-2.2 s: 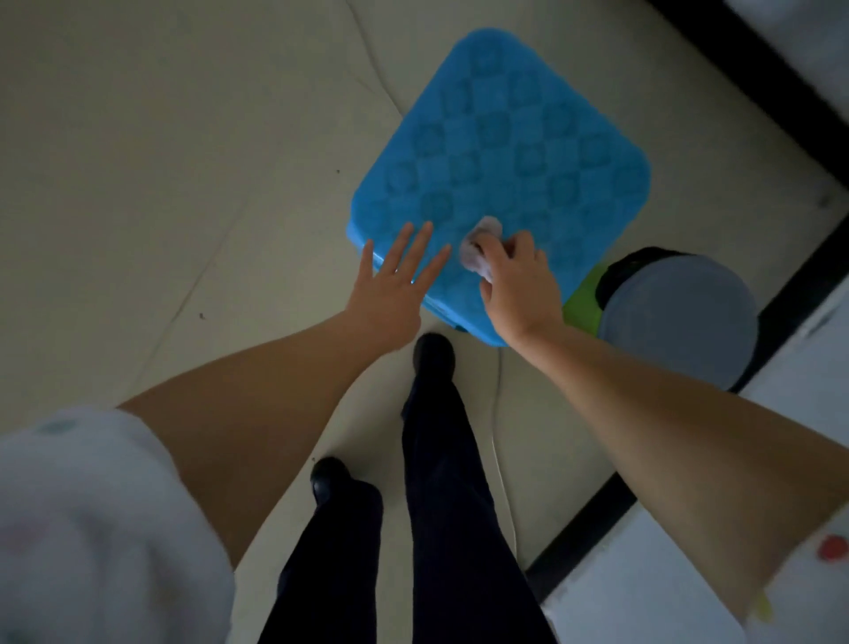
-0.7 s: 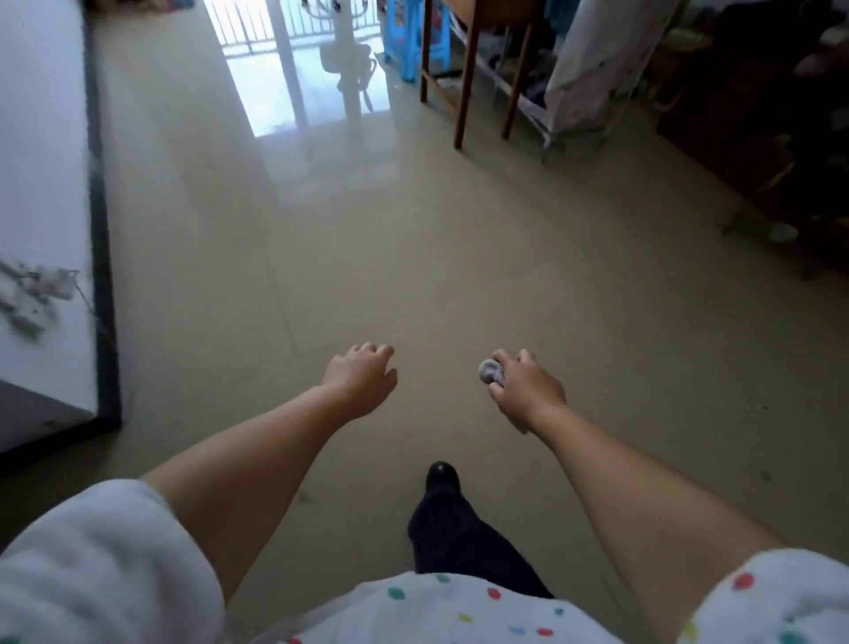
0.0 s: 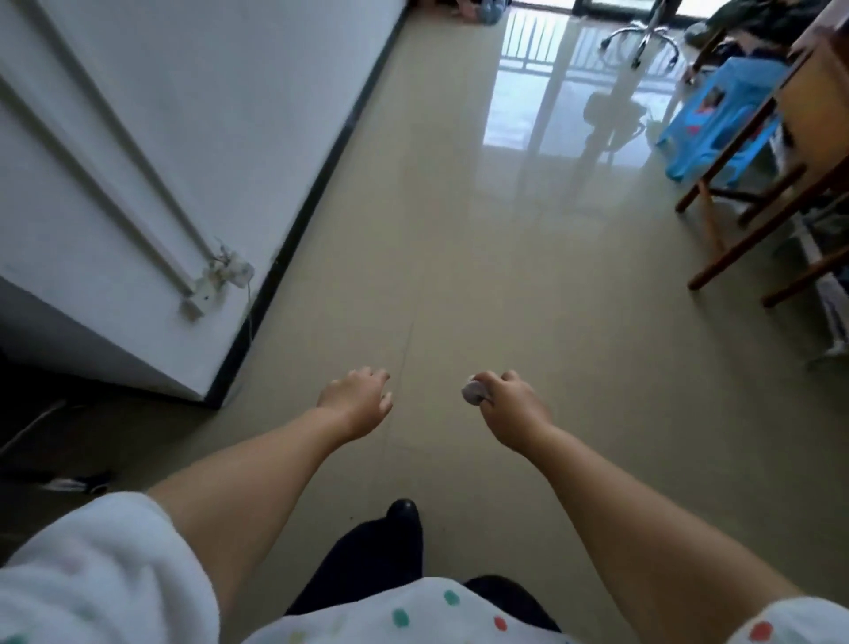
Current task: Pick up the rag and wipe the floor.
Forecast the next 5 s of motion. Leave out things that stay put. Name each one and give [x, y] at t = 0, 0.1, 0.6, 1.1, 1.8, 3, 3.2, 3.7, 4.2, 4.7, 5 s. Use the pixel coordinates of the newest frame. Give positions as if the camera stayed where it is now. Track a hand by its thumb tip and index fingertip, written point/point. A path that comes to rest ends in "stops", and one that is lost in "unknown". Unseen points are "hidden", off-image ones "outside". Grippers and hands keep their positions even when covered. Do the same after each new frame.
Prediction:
small lavender-gray rag: [475, 392] [481, 342] [487, 192] [405, 151] [363, 243] [326, 289] [362, 302] [308, 297] [312, 303] [347, 305] [298, 286]
left hand: [388, 389]/[383, 372] [392, 337]/[385, 325] [410, 216]/[398, 218] [355, 180]/[348, 190] [363, 272]/[358, 280] [369, 324]/[345, 325] [372, 320]/[345, 325] [362, 319]/[331, 324] stops
right hand: [485, 393]/[473, 378] [491, 345]/[478, 333] [500, 185]/[479, 187] [413, 140]/[397, 151] [365, 235]/[359, 246] [335, 298]/[323, 298] [375, 307]/[366, 312] [319, 305]/[307, 306] [323, 309]/[316, 313] [361, 309]/[349, 315] [309, 295]/[298, 297]

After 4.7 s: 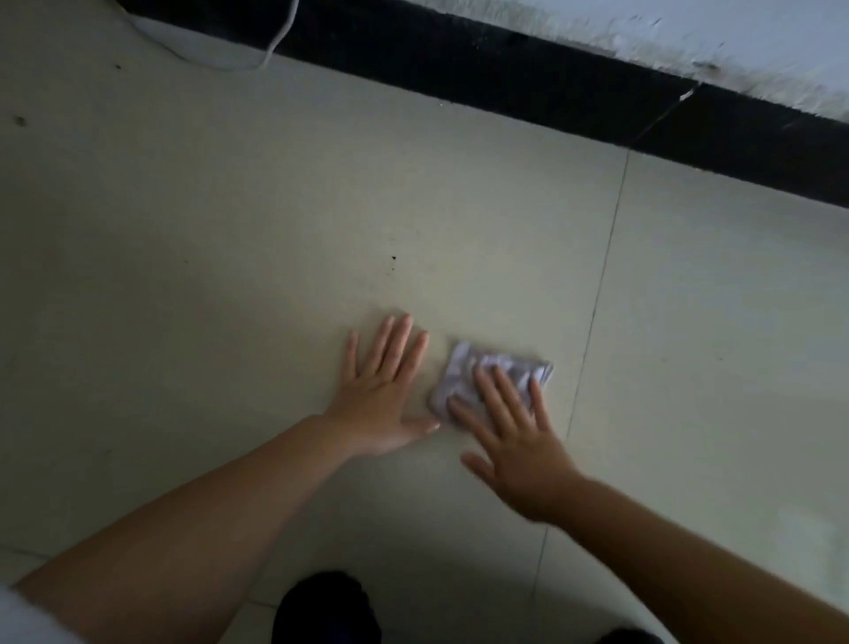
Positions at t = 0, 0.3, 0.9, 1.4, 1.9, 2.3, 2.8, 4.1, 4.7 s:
small lavender-gray rag: [488, 382] [568, 203] [534, 441] [501, 395] [788, 443] [562, 478] [643, 428] [817, 418] outside
left hand: [440, 419]/[419, 321] [441, 425]/[421, 324] [435, 422]/[417, 325] [446, 400]/[421, 324] [496, 399]/[510, 326] [520, 386]/[511, 336] [516, 393]/[515, 330] [545, 428]/[505, 331] [545, 427]/[506, 330]
right hand: [462, 440]/[453, 389] [530, 242]/[534, 207] [514, 492]/[498, 443] [457, 455]/[466, 400] [729, 442]/[764, 416] [529, 526]/[529, 476] [591, 455]/[610, 412] [761, 396]/[788, 387] [786, 449]/[827, 437]

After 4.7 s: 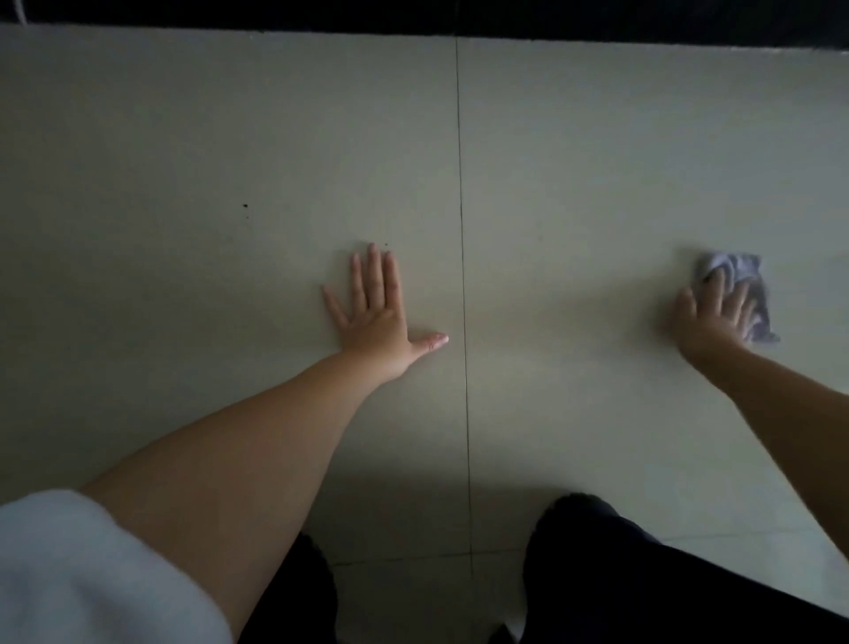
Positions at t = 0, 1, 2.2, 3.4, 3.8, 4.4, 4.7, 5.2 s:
small lavender-gray rag: [738, 292] [436, 167] [734, 149] [507, 318] [545, 316] [537, 299] [694, 124] [665, 109]
left hand: [446, 333]/[382, 250] [449, 334]/[381, 249] [447, 337]/[383, 253] [444, 334]/[386, 253] [447, 336]/[388, 253] [460, 320]/[434, 245] [563, 306]/[512, 261] [578, 302]/[506, 262]
right hand: [674, 290]/[714, 270] [399, 215]/[404, 176] [676, 164]/[711, 138] [466, 370]/[477, 321] [503, 367]/[513, 313] [523, 365]/[504, 315] [641, 157]/[649, 121] [632, 155]/[627, 114]

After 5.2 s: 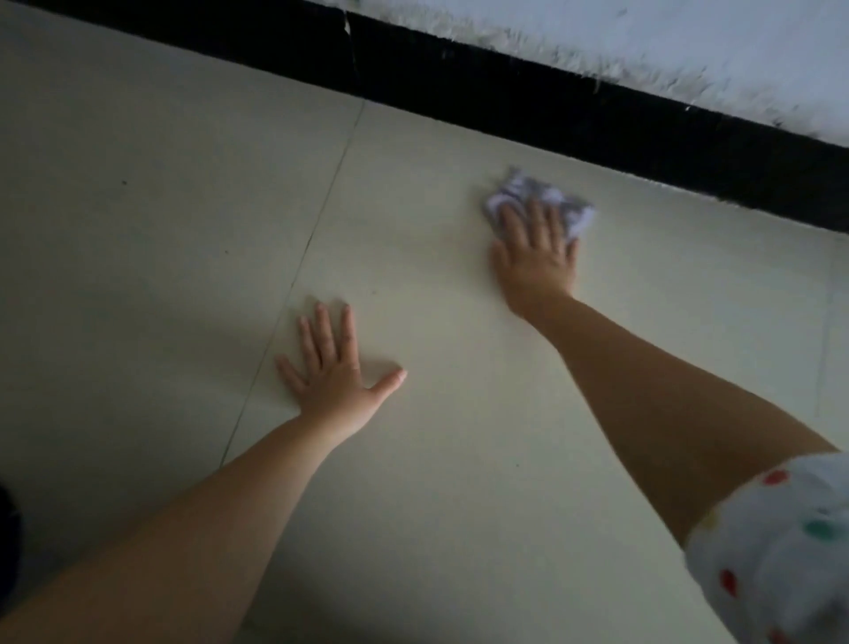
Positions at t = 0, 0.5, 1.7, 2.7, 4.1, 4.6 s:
small lavender-gray rag: [537, 208] [373, 192] [721, 411] [344, 447] [561, 490] [763, 550]
left hand: [402, 368]/[341, 304] [402, 365]/[339, 302] [357, 388]/[318, 334] [290, 421]/[276, 383] [435, 477]/[427, 413] [503, 480]/[482, 420]
right hand: [498, 242]/[507, 204] [355, 231]/[349, 199] [640, 395]/[691, 379] [328, 530]/[319, 483] [532, 547]/[523, 487] [684, 541]/[730, 515]

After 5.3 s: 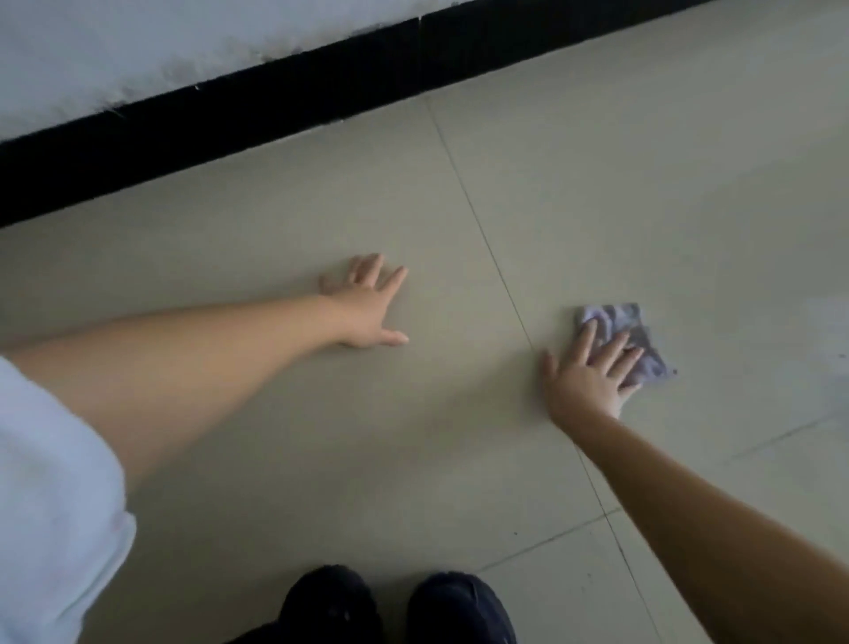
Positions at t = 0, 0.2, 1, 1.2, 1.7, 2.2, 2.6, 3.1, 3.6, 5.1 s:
small lavender-gray rag: [621, 341] [460, 405] [607, 234] [652, 234] [655, 196] [527, 134] [289, 214] [507, 125] [588, 231] [579, 384]
left hand: [406, 340]/[402, 265] [400, 362]/[396, 272] [402, 361]/[397, 272] [401, 363]/[397, 273] [401, 362]/[393, 270] [404, 362]/[394, 268] [405, 354]/[393, 275] [401, 360]/[393, 270] [400, 361]/[397, 275] [541, 373]/[498, 293]
right hand: [549, 350]/[592, 327] [428, 475]/[431, 415] [570, 262]/[581, 233] [599, 236]/[625, 224] [605, 193]/[628, 180] [498, 171]/[505, 144] [300, 260]/[284, 242] [469, 156]/[484, 127] [543, 247]/[565, 240] [578, 452]/[552, 399]

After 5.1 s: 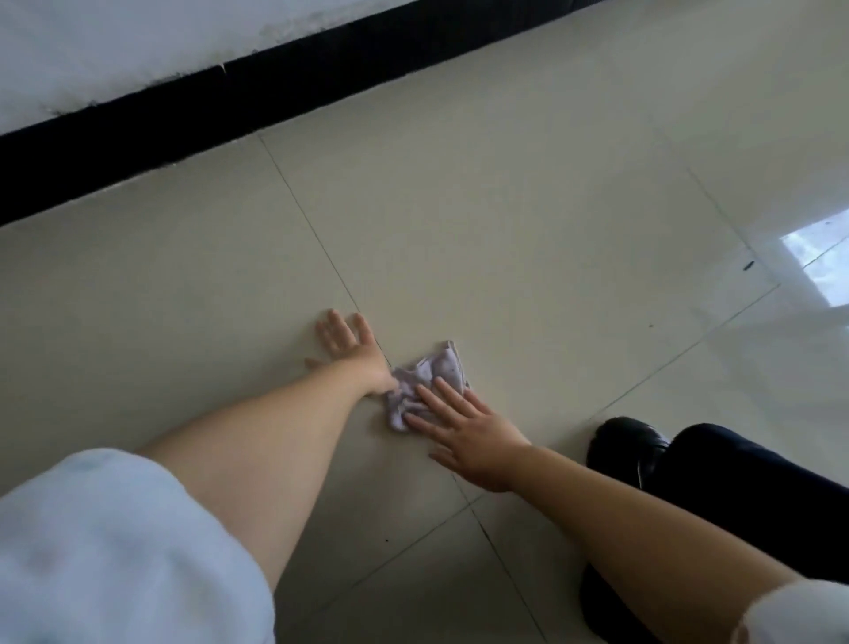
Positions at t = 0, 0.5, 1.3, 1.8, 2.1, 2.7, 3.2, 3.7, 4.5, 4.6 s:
small lavender-gray rag: [427, 386] [433, 321] [385, 265] [542, 157] [364, 217] [307, 211] [508, 107] [439, 101] [616, 67] [602, 77]
left hand: [400, 382]/[353, 313] [415, 378]/[354, 313] [413, 342]/[344, 304] [433, 314]/[350, 282] [430, 314]/[351, 283] [430, 316]/[348, 282] [429, 314]/[349, 280] [431, 310]/[352, 283] [493, 270]/[428, 230] [492, 271]/[428, 232]
right hand: [429, 450]/[409, 405] [420, 380]/[409, 339] [395, 316]/[366, 295] [503, 182]/[515, 157] [376, 252]/[360, 244] [307, 251]/[282, 226] [472, 126]/[481, 105] [436, 129]/[418, 110] [595, 89]/[592, 68] [576, 102]/[575, 80]

